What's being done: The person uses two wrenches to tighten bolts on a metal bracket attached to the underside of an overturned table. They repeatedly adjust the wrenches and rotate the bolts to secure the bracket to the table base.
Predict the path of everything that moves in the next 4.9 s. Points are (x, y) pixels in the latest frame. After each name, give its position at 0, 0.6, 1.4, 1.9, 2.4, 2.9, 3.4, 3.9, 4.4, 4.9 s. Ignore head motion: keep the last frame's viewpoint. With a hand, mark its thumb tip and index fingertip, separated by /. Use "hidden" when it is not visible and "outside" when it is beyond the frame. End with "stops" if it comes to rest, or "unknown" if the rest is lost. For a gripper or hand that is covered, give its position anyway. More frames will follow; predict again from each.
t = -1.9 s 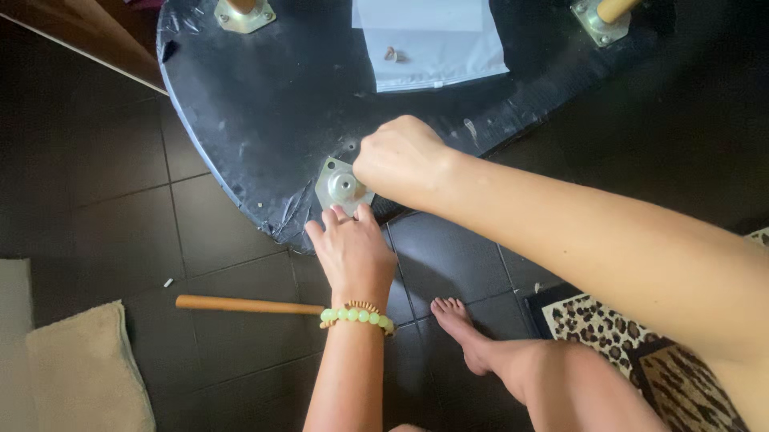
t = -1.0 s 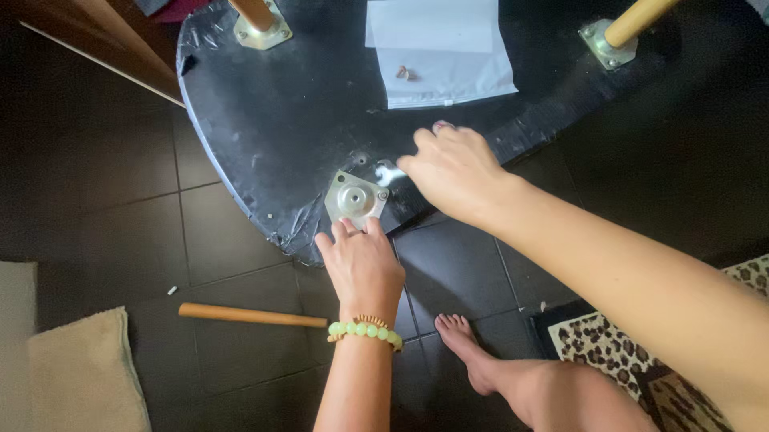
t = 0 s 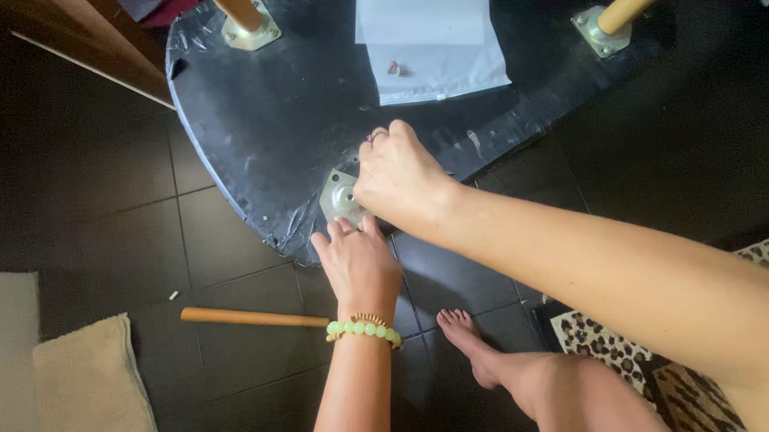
light silver combination wrench: hidden hidden hidden hidden (393, 196) (408, 169) (400, 219) (401, 225) (413, 199) (427, 207)
right hand: (385, 193)/(390, 186) (382, 177)/(389, 172) (385, 189)/(391, 180) (396, 203)/(397, 201) (420, 200)/(421, 194) (428, 176)/(416, 167) (415, 242)/(407, 219) (406, 239)/(401, 217) (429, 201)/(420, 194) (441, 225)/(437, 210)

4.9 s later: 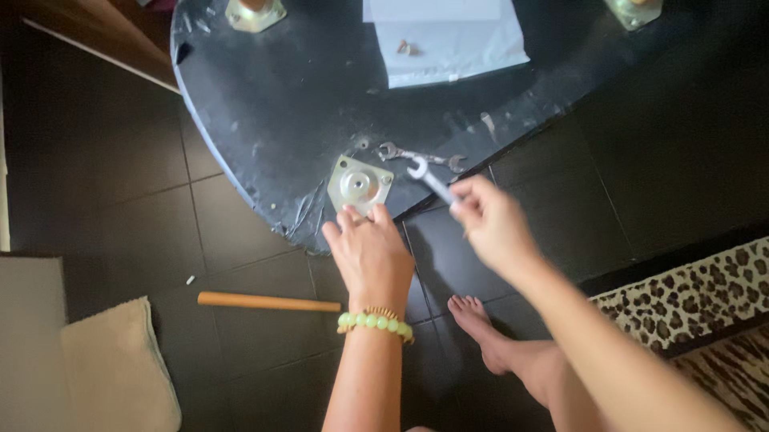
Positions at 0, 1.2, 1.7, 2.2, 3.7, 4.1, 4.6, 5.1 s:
light silver combination wrench: (441, 190) (350, 220) (361, 221) stops
dark chrome double open-end wrench: (423, 157) (416, 162) (419, 209) (412, 208) (420, 166) (421, 137) (416, 203) (413, 207)
left hand: (382, 233)/(374, 216) (350, 231)/(341, 239) (361, 231)/(350, 243) stops
right hand: (456, 208)/(451, 193) (430, 170)/(437, 162) (433, 223)/(421, 200) (420, 218)/(408, 201) (433, 160)/(411, 155) (427, 124)/(416, 125) (424, 215)/(418, 193) (416, 217)/(411, 196)

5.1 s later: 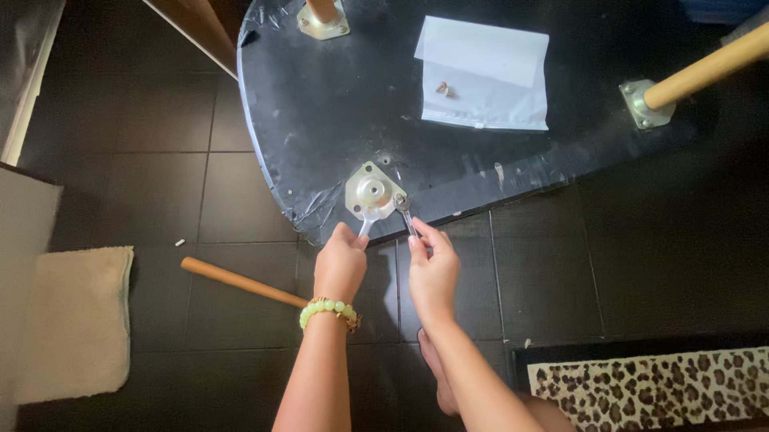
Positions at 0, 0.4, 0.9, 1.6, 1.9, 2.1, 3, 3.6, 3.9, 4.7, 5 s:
dark chrome double open-end wrench: (413, 229) (419, 221) (423, 214) (423, 192) (410, 169) (412, 164) (383, 157) (396, 226) (481, 202) (417, 231) (409, 229)
right hand: (413, 239)/(414, 220) (420, 226)/(418, 212) (425, 218)/(421, 205) (421, 197)/(423, 192) (409, 175)/(406, 168) (414, 172)/(414, 142) (379, 163)/(386, 130) (412, 220)/(399, 207) (475, 207)/(471, 193) (420, 244)/(417, 226) (412, 241)/(411, 224)

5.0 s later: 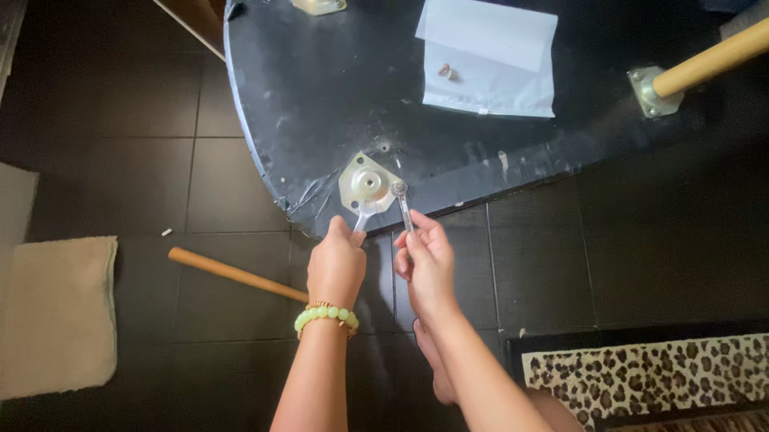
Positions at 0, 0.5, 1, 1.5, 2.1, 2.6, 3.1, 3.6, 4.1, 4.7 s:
dark chrome double open-end wrench: (407, 222) (423, 204) (418, 219) (414, 220) (412, 213) (422, 201) (433, 189) (420, 205) (426, 176) (422, 151)
right hand: (410, 235)/(409, 217) (426, 213)/(428, 206) (417, 235)/(425, 218) (409, 229)/(416, 215) (411, 220)/(417, 208) (426, 210)/(435, 201) (447, 198)/(446, 184) (427, 217)/(418, 196) (438, 177)/(424, 172) (438, 148)/(422, 143)

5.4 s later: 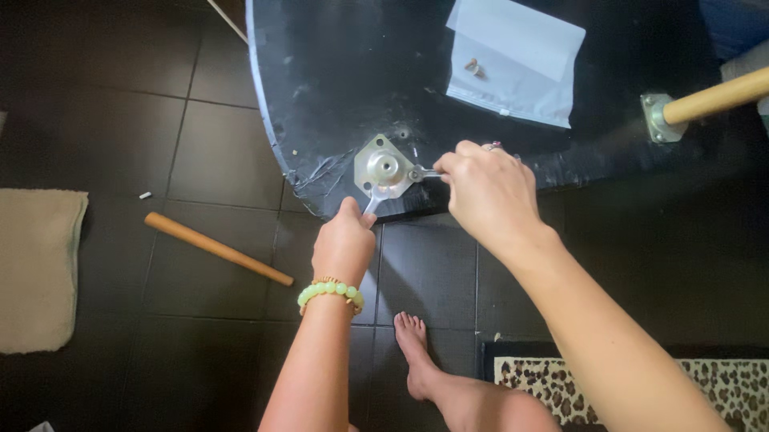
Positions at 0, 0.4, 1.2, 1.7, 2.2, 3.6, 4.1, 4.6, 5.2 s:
dark chrome double open-end wrench: (439, 173) (429, 172) (431, 155) (439, 160) (413, 167) (428, 200) (442, 190) (444, 189) (446, 210)
left hand: (369, 214)/(356, 221) (369, 215)/(356, 220) (369, 213)/(356, 219) (369, 209)/(356, 215) (368, 211)/(356, 217) (372, 212)/(358, 216) (373, 213)/(359, 218) (372, 213)/(359, 219) (385, 213)/(370, 211)
right hand: (448, 177)/(440, 172) (452, 178)/(440, 175) (459, 155)/(451, 150) (452, 163)/(446, 158) (426, 152)/(430, 158) (429, 208)/(433, 195) (444, 198)/(452, 189) (446, 198)/(465, 196) (455, 223)/(459, 205)

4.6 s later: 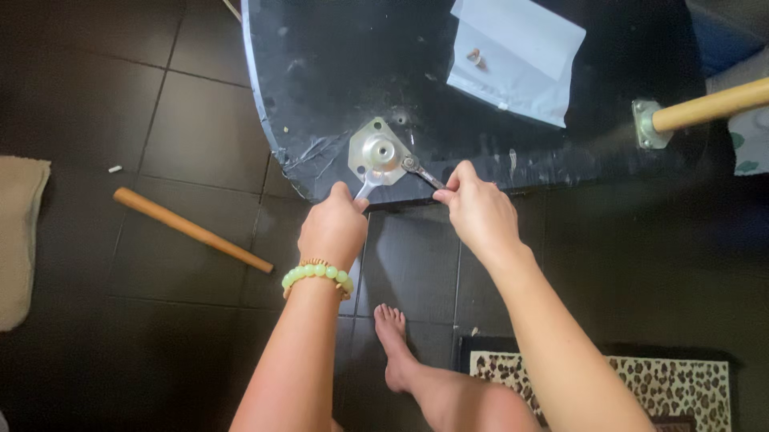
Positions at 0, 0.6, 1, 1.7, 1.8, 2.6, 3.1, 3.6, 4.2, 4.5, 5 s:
light silver combination wrench: (363, 193) (373, 195) (362, 195) (401, 227) (407, 226) (414, 197) (395, 165) (403, 160) (426, 160) (429, 215) (420, 227)
dark chrome double open-end wrench: (435, 182) (433, 204) (439, 191) (450, 164) (458, 161) (438, 162) stops
metal leg mounting bracket: (379, 151) (379, 151) (379, 151) (379, 151) (379, 151) (379, 151) (379, 151) (379, 151) (359, 196) (365, 217) (375, 205)
small metal bolt: (408, 163) (418, 167) (418, 167) (418, 167) (418, 167) (390, 180) (383, 174) (394, 176) (385, 200) (385, 200) (397, 209)
left hand: (361, 202)/(346, 207) (374, 202)/(358, 199) (366, 196)/(352, 197) (399, 209)/(408, 214) (405, 210)/(411, 214) (385, 222)/(369, 193) (383, 240)/(369, 205) (377, 242)/(369, 218) (378, 240)/(371, 219) (354, 247)/(349, 255) (366, 217)/(364, 229)
right hand: (437, 191)/(455, 190) (444, 217)/(449, 199) (450, 197)/(446, 184) (467, 172)/(462, 152) (471, 175)/(475, 151) (427, 212)/(419, 196) (412, 169)/(405, 168) (431, 165)/(428, 165) (436, 171)/(433, 157) (437, 226)/(434, 209) (424, 236)/(426, 222)

